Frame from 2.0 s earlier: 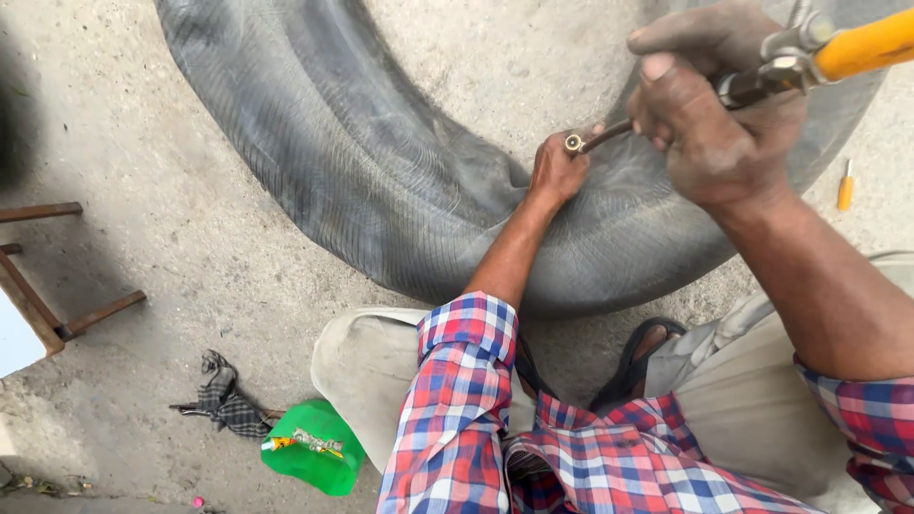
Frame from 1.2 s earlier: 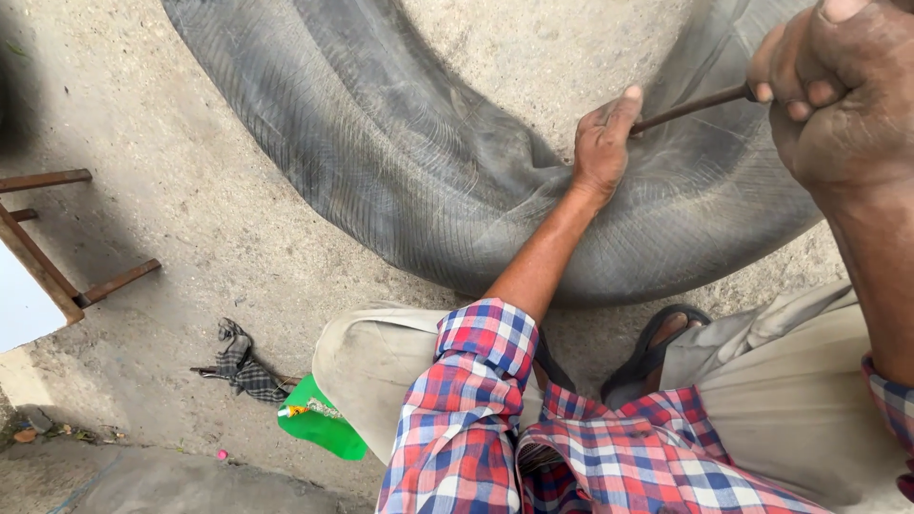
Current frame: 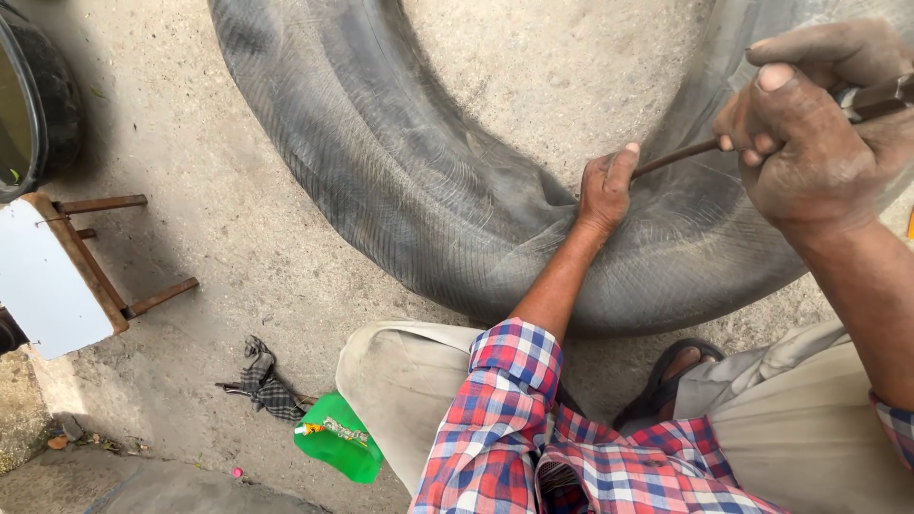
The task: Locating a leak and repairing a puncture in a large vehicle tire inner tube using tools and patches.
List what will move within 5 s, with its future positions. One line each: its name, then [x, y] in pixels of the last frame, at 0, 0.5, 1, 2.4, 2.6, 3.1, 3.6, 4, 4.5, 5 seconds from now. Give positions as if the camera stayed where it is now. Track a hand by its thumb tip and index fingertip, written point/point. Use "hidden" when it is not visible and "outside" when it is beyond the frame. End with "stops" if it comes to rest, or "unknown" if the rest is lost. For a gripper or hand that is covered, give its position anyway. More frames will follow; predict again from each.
metal air inflator wand with yellow hose: [757, 136] [757, 134] [728, 149] [741, 154] [733, 163] [740, 197] [732, 199] [731, 190] [763, 206] [739, 235]
left hand: [632, 147]/[631, 182] [628, 147]/[629, 180] [632, 152]/[633, 184] [627, 152]/[618, 166] [627, 153]/[618, 163] [621, 154]/[614, 169] stops
right hand: [775, 72]/[758, 63] [794, 59]/[778, 56] [759, 103]/[720, 107] [756, 128]/[742, 168] [717, 138]/[705, 133] [752, 195]/[711, 179] [724, 200]/[700, 172] [731, 170]/[698, 154] [694, 168]/[686, 166] [669, 192]/[665, 187]

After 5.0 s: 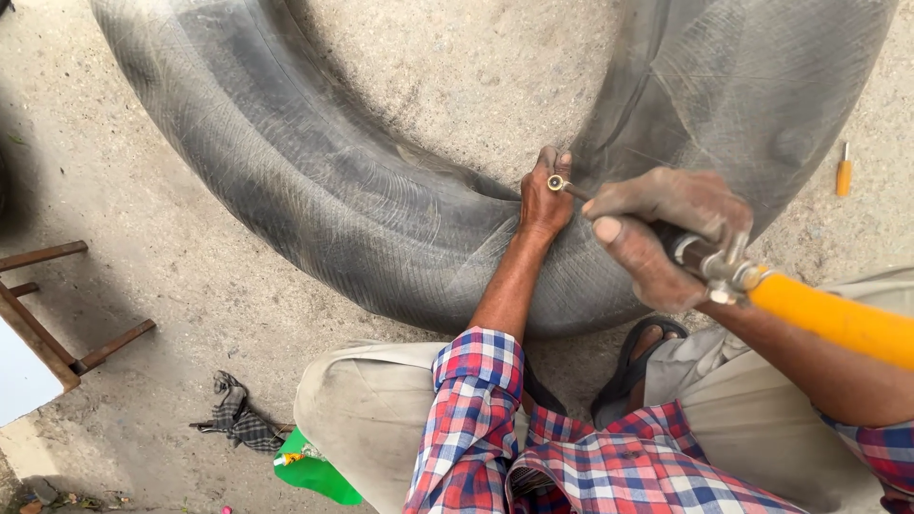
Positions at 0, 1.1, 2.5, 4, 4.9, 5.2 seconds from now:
metal air inflator wand with yellow hose: [683, 247] [716, 129] [663, 206] [667, 214] [671, 221] [676, 195]
left hand: [566, 152]/[564, 167] [576, 168]/[573, 161] [562, 143]/[563, 161] [566, 159]/[566, 174] stops
right hand: [609, 211]/[606, 204] [832, 51]/[814, 133] [644, 212]/[637, 201] [637, 188]/[631, 190] [644, 199]/[633, 192] [672, 221]/[639, 178]

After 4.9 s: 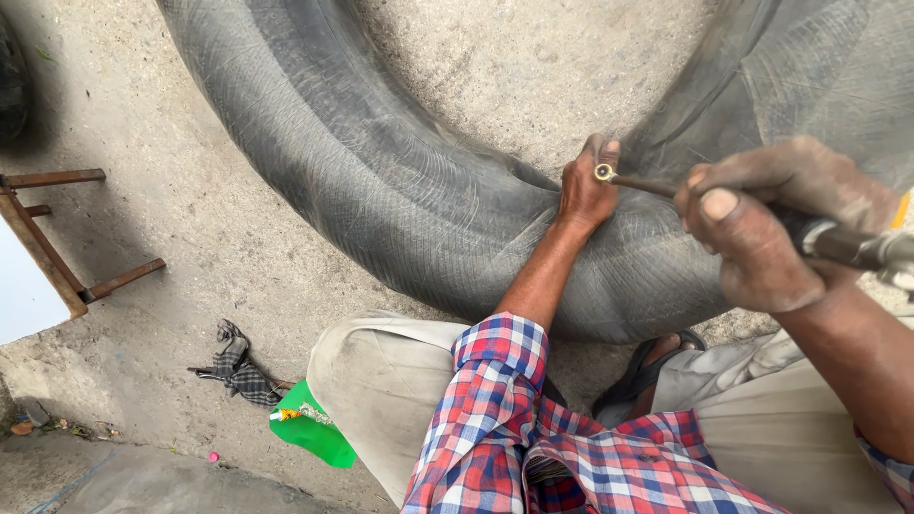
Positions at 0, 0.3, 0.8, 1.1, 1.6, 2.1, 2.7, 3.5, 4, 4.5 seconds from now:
metal air inflator wand with yellow hose: [764, 218] [767, 191] [768, 199] [769, 195] [764, 194] [762, 194] [761, 188] [770, 167] [773, 121] [771, 118]
left hand: [619, 139]/[615, 156] [617, 143]/[617, 158] [624, 144]/[618, 162] [628, 147]/[623, 163] [630, 147]/[621, 161] [629, 146]/[622, 163] [638, 145]/[629, 160] [636, 135]/[628, 154] [658, 168]/[656, 131] [645, 132]/[648, 159]
right hand: [739, 190]/[724, 181] [758, 219]/[726, 168] [751, 193]/[726, 202] [770, 194]/[727, 179] [741, 157]/[733, 211] [743, 164]/[727, 203] [735, 142]/[727, 197] [825, 83]/[794, 133] [874, 64]/[869, 134] [830, 62]/[789, 97]

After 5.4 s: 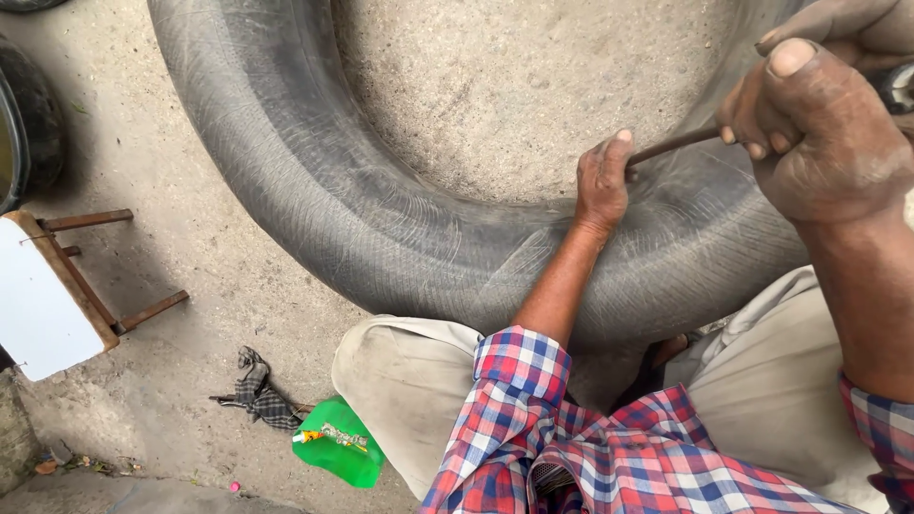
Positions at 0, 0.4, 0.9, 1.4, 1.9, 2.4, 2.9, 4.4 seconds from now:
metal air inflator wand with yellow hose: [771, 120] [778, 117] [796, 91] [787, 91] [765, 103] [738, 126] [713, 129] [711, 131]
left hand: [620, 134]/[626, 168] [619, 133]/[621, 167] [619, 132]/[622, 170] [614, 130]/[620, 169] [609, 132]/[619, 169] [608, 135]/[616, 167] [611, 135]/[620, 169] [589, 133]/[597, 170]
right hand: [797, 62]/[751, 63] [812, 48]/[758, 43] outside/[768, 61] outside/[757, 49] outside/[727, 75] [748, 153]/[714, 132] [745, 154]/[741, 147] [880, 169]/[686, 140]

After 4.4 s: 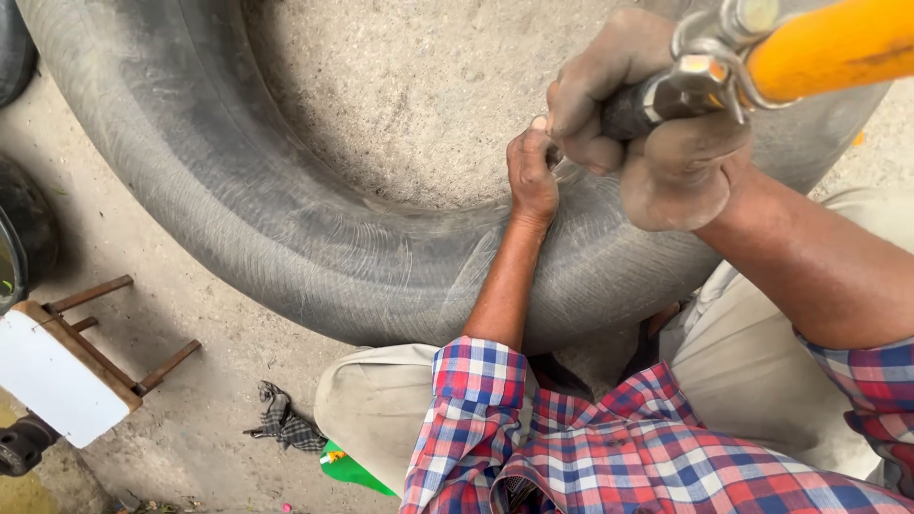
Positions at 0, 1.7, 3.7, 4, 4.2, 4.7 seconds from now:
metal air inflator wand with yellow hose: [636, 110] [654, 28] [657, 45] [655, 48] [653, 48] [661, 62]
left hand: [535, 123]/[554, 157] [568, 68]/[601, 91] [588, 81]/[601, 59] [593, 78]/[607, 58] [593, 81]/[606, 62] [569, 104]/[601, 129]

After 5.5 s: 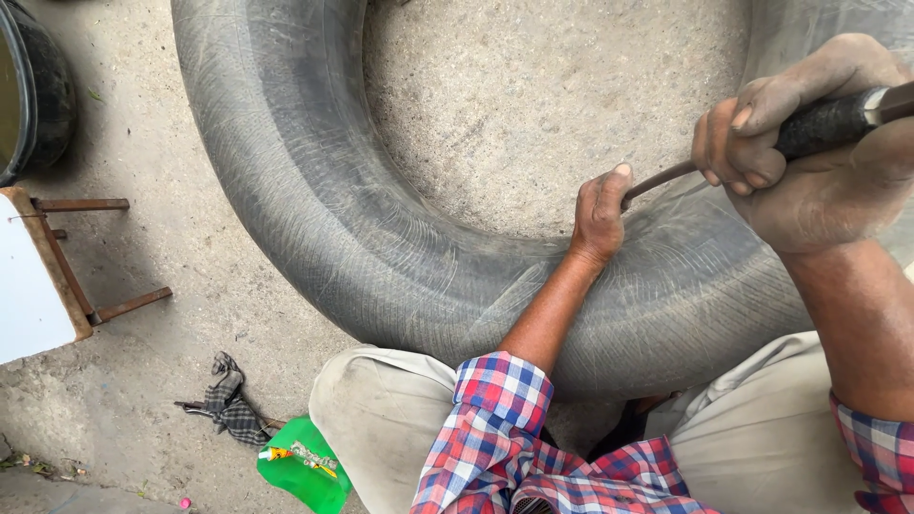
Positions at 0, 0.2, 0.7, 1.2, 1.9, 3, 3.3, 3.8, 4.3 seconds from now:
metal air inflator wand with yellow hose: [793, 134] [790, 137] [785, 130] [772, 152] [754, 159] [745, 147] [744, 147] [755, 144] [737, 137]
left hand: [620, 167]/[626, 203] [619, 168]/[624, 206] [622, 169]/[626, 207] [618, 171]/[623, 205] [608, 167]/[609, 202] [611, 165]/[618, 202] [608, 166]/[617, 202] [610, 170]/[610, 206] [608, 170]/[608, 207]
right hand: outside/[741, 135] outside/[743, 134] [910, 136]/[740, 122] [854, 146]/[731, 148] [909, 193]/[706, 167] outside/[731, 139] outside/[738, 137] outside/[740, 137] outside/[730, 138]

